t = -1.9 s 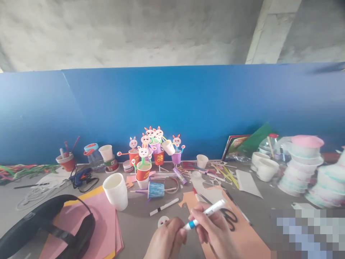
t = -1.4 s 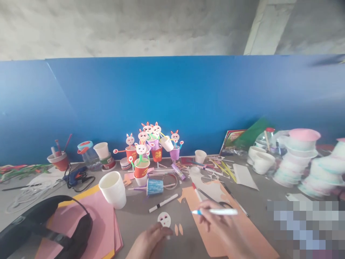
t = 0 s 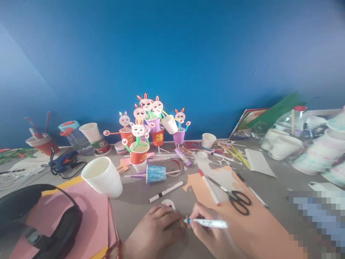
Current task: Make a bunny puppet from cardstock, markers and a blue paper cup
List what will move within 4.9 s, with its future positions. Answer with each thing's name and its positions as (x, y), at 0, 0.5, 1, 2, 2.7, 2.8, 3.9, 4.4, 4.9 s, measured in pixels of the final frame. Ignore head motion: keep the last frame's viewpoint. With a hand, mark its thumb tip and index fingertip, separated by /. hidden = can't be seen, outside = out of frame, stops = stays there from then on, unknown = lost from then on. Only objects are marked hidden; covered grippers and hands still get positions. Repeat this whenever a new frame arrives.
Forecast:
left hand: (179, 238)/(187, 232) (166, 236)/(186, 235) stops
right hand: (191, 219)/(197, 227) (190, 218)/(197, 227) (189, 219)/(197, 227) (189, 220)/(197, 228) (191, 225)/(198, 231) (191, 225)/(198, 232) (190, 220)/(196, 228) (191, 222)/(200, 229) (192, 226)/(200, 231)

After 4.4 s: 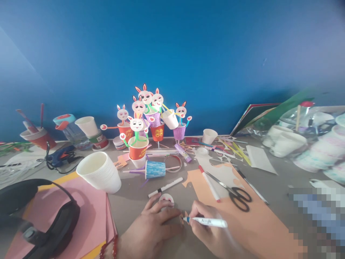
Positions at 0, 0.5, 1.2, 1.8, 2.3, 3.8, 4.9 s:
white acrylic marker with blue band: (205, 222) (206, 222) (205, 221) (205, 222) (205, 221) (205, 220) (211, 213)
right hand: (191, 218)/(199, 225) (191, 222)/(199, 227) (190, 218)/(198, 225) (190, 220)/(199, 226) (191, 218)/(197, 224) (191, 221)/(199, 226) (196, 213)/(202, 220)

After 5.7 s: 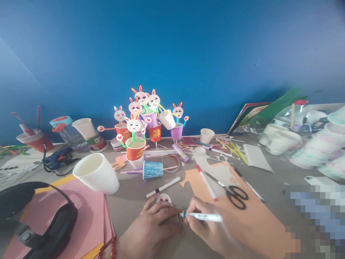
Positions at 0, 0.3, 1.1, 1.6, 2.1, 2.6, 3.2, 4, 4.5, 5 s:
white acrylic marker with blue band: (202, 217) (202, 217) (202, 218) (203, 218) (203, 218) (206, 216) (209, 212) (206, 214) stops
left hand: (163, 232)/(186, 230) (164, 231)/(186, 231) (163, 231)/(184, 232) (168, 230)/(187, 230) (165, 231)/(187, 231) (166, 232)/(186, 231) (171, 230)/(190, 229) stops
right hand: (187, 213)/(193, 220) (187, 213)/(193, 220) (189, 218)/(195, 223) (189, 218)/(195, 223) (189, 218)/(195, 223) (191, 215)/(196, 220) (195, 212)/(201, 218) (193, 213)/(198, 220) (194, 214)/(198, 220) (194, 217)/(199, 221)

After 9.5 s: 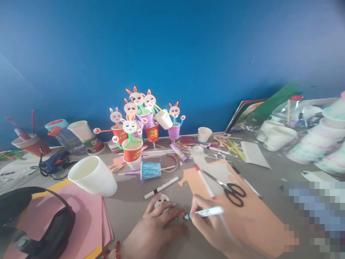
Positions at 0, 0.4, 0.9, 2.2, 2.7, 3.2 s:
white acrylic marker with blue band: (204, 213) (204, 214) (204, 214) (207, 210) (211, 201) (213, 202)
left hand: (168, 231)/(188, 230) (168, 231)/(188, 229) (167, 231)/(188, 230) (169, 233)/(188, 230) (174, 227)/(186, 228) (157, 209)/(157, 208)
right hand: (193, 214)/(198, 219) (193, 214)/(198, 219) (193, 214)/(198, 220) (193, 210)/(197, 216) (196, 194)/(200, 203) (198, 196)/(199, 201)

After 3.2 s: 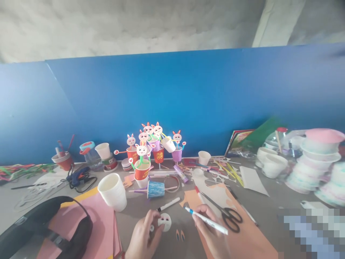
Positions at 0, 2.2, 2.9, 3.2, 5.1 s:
white acrylic marker with blue band: (206, 221) hidden hidden (204, 199) (206, 209)
white marker cap: (151, 228) hidden hidden (195, 185) (197, 190)
round white paper bunny face: (164, 222) (164, 222) (164, 222) hidden (182, 230)

